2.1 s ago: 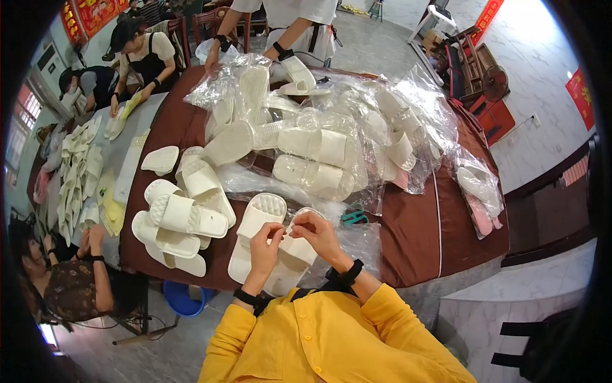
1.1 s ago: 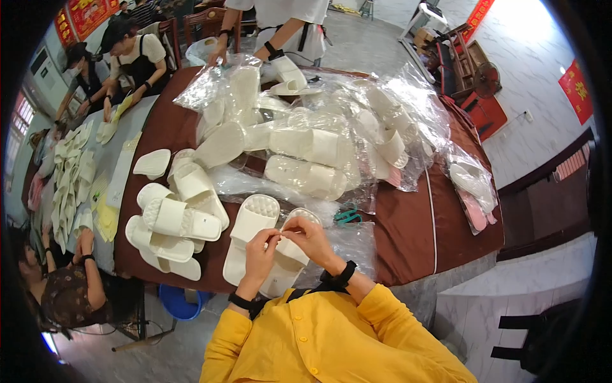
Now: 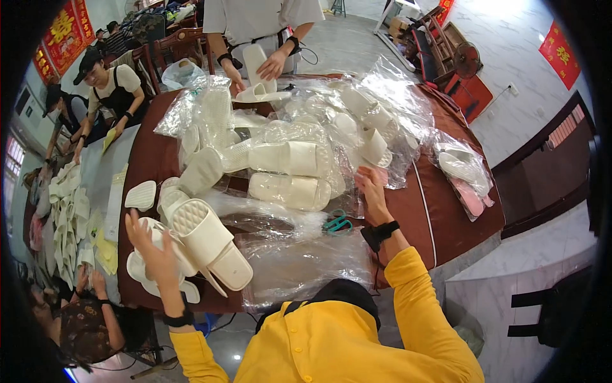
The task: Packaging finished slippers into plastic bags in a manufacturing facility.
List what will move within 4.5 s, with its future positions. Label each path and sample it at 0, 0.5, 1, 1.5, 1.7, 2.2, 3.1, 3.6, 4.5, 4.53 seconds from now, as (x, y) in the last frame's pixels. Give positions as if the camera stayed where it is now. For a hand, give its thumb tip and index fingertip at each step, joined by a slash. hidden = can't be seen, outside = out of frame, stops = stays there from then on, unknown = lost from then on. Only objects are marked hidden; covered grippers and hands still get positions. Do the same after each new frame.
pair of cream slippers: (206, 247) (178, 253) stops
pair of cream slippers: (289, 174) (280, 176) (283, 171) (321, 166) (328, 202) (331, 272) (419, 256) (298, 282) (296, 277) (296, 277)
clear plastic bag: (296, 174) (285, 175) (286, 170) (329, 165) (335, 199) (318, 273) (309, 272) hidden hidden hidden
left hand: (157, 232)/(136, 215) (194, 268)/(197, 251) (192, 268)/(193, 253) (264, 204)/(246, 187) (265, 205)/(274, 203) (259, 284)/(264, 286) (284, 313)/(281, 276) (268, 303)/(264, 283) (292, 303)/(284, 274) (292, 303)/(284, 274)
right hand: (363, 174)/(360, 166) (316, 182)/(311, 165) (323, 178)/(321, 167) (369, 165)/(363, 154) (380, 202)/(377, 190) (361, 266)/(358, 257) (442, 265)/(446, 257) (333, 275)/(328, 269) (320, 228)/(319, 226) (319, 228)/(319, 226)

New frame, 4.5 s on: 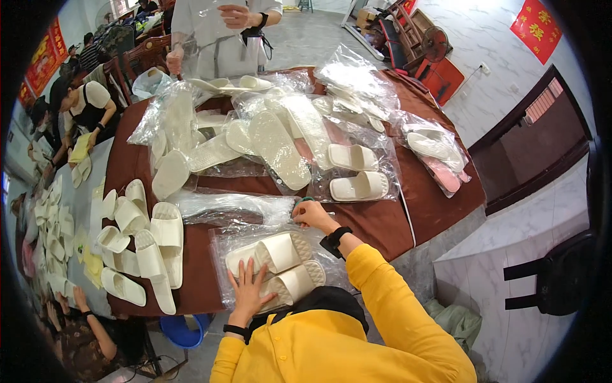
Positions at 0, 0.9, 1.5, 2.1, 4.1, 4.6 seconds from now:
pair of cream slippers: (275, 269) (275, 269) (255, 264) (259, 271) stops
thin plastic tie: hidden hidden (321, 248) (310, 269) hidden hidden
left hand: (276, 295)/(264, 266) (276, 288)/(266, 264) (260, 275)/(252, 262) (287, 292)/(287, 276) (256, 283)/(252, 283) (264, 277)/(253, 269)
right hand: (295, 218)/(295, 216) (495, 218)/(493, 217) (329, 250)/(328, 251) (323, 281)/(326, 277) (294, 234)/(289, 230) (254, 235)/(248, 216)

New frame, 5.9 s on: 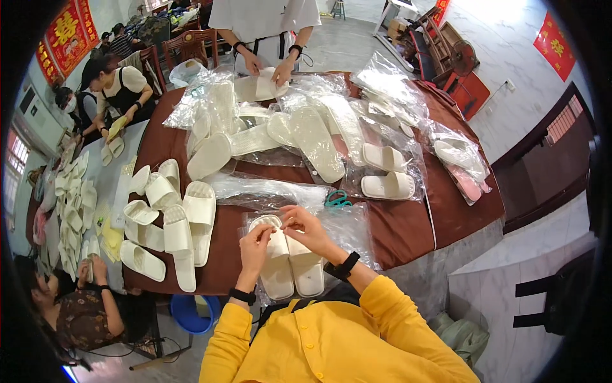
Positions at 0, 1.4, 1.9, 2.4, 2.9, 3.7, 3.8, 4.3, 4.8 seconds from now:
pair of cream slippers: (289, 257) (289, 257) (285, 255) (178, 209) hidden hidden hidden hidden hidden
pair of small ivory slippers: (386, 171) (386, 171) (386, 171) (386, 171) (386, 171) (381, 163) (396, 155) (363, 217) (298, 268)
clear plastic bag: (386, 167) (386, 167) (386, 167) (386, 167) (386, 167) (379, 161) (395, 153) (371, 209) (306, 266)
left hand: (270, 231)/(272, 227) (273, 243)/(272, 242) (265, 241)/(266, 240) (131, 183)/(131, 176) (198, 262)/(181, 248) (288, 297)/(288, 266) (291, 294)/(295, 263) (298, 289)/(299, 257) (260, 257)/(259, 245)
right hand: (284, 230)/(282, 218) (279, 240)/(282, 236) (296, 245)/(297, 238) (322, 259)/(318, 240) (347, 238)/(345, 228) (409, 145)/(406, 144) (426, 129)/(424, 128) (481, 154)/(468, 142) (352, 261)/(343, 254)

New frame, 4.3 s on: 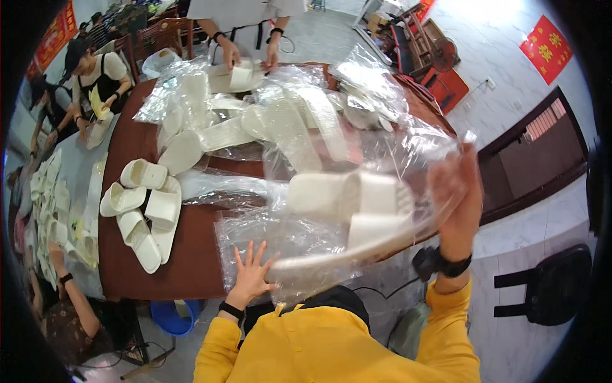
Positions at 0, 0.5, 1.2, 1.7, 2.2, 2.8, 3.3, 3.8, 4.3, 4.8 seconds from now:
pair of small ivory slippers: (349, 220) (277, 268) (270, 265) (319, 246) (319, 242) (357, 226) (366, 226) stops
clear plastic bag: (359, 213) (285, 263) (281, 257) (285, 252) (282, 236) (263, 253) (227, 250) (167, 309) (184, 296) (129, 311)
left hand: (278, 287)/(278, 255) (238, 256)/(235, 243) (228, 252)/(235, 250) (229, 247)/(214, 243) (237, 241)/(235, 240) (222, 262)/(219, 258) (146, 256)/(148, 248) (134, 352)/(95, 310) (109, 314)/(97, 252) (72, 344)/(56, 293)
right hand: (473, 160)/(460, 147) (333, 258)/(322, 251) (304, 266)/(289, 262) (345, 250)/(339, 246) (352, 248)/(342, 242) (379, 247)/(375, 233) (382, 244)/(379, 235) stops

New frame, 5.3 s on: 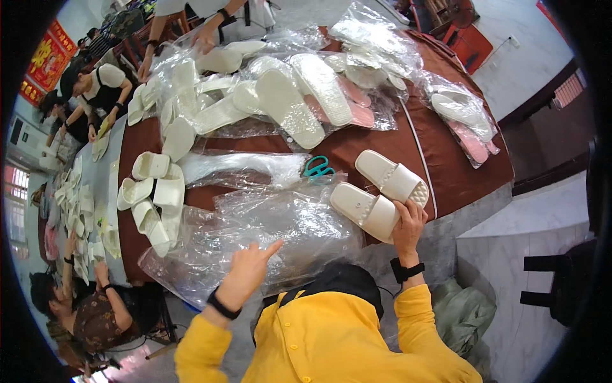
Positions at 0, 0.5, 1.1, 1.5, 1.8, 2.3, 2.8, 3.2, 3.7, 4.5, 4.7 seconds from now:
pair of small ivory slippers: (379, 195) (364, 193) (335, 222) (336, 222) (341, 219) (354, 215) (386, 212) (318, 248) (319, 237) (278, 231) (276, 231)
clear plastic bag: (210, 257) (207, 250) (178, 273) (213, 264) (250, 250) (261, 244) (276, 243) (273, 242) (284, 232) stops
left hand: (256, 262)/(282, 241) (264, 256)/(287, 238) (221, 256)/(226, 225) (255, 251)/(248, 212) (305, 238)/(293, 202) (306, 225)/(286, 203) (329, 221)/(301, 201) (314, 224)/(313, 213) (277, 261)/(261, 233) (238, 271)/(231, 249) (242, 259)/(229, 240)
right hand: (402, 214)/(398, 203) (387, 215)/(382, 202) (362, 237)/(355, 227) (361, 236)/(354, 227) (363, 234)/(356, 224) (378, 232)/(371, 222) (413, 230)/(408, 221) (357, 252)/(351, 242) (348, 239)/(342, 233) (300, 207)/(291, 206) (315, 223)/(306, 209)

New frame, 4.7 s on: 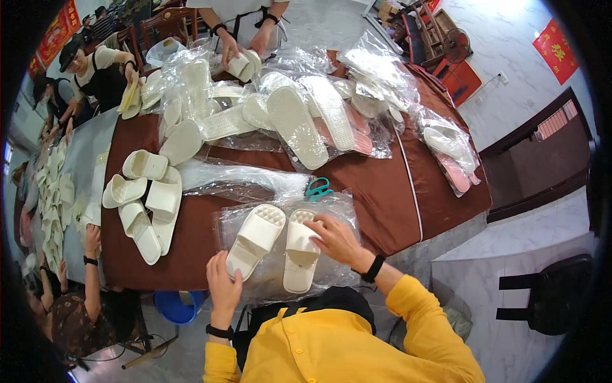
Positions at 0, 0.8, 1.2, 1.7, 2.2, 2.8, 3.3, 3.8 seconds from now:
thin plastic tie: hidden hidden (322, 175) (329, 224) (337, 304) (285, 309) hidden hidden
left hand: (238, 273)/(225, 253) (285, 275)/(262, 244) (293, 272)/(265, 242) (284, 271)/(261, 240) (308, 300)/(311, 296) (258, 314)/(256, 308) (262, 282)/(259, 278) (269, 267)/(264, 264)
right hand: (315, 240)/(307, 227) (304, 189)/(306, 190) (342, 166)/(341, 166) (511, 232)/(508, 227) (385, 304)/(392, 295) (311, 280)/(309, 269) (301, 278)/(307, 254) (328, 222)/(327, 216)

